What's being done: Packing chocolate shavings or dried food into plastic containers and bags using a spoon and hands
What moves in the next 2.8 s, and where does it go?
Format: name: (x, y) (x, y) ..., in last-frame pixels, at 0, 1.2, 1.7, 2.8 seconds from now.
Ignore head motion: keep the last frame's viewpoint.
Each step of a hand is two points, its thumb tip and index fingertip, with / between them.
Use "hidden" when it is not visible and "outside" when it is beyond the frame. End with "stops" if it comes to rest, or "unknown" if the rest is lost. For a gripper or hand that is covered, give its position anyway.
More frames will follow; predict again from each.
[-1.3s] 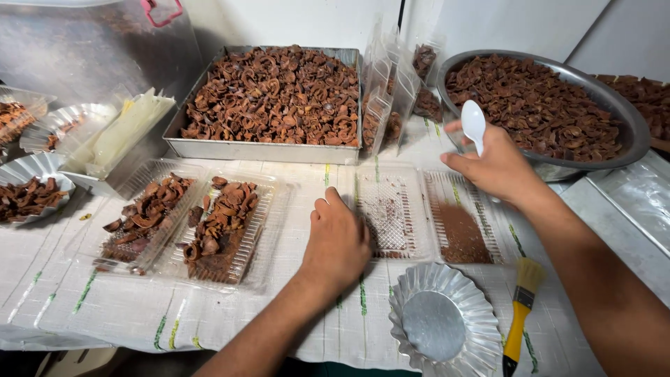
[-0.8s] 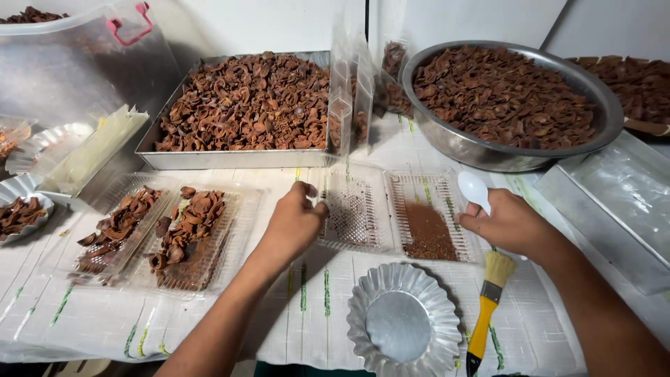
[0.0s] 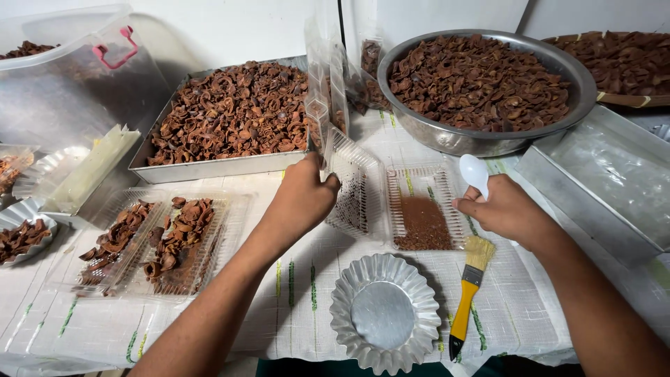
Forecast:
white plastic spoon: (481, 186) (465, 178) (463, 185) (460, 187)
clear clamshell container with brown powder: (389, 199) (407, 186) (400, 183) (387, 187)
left hand: (332, 179)/(325, 175) (460, 225)/(455, 189) (446, 215)/(442, 194) (365, 192)/(352, 142)
right hand: (459, 203)/(471, 212) (440, 211)/(448, 208) (436, 203)/(443, 208) (428, 197)/(438, 210)

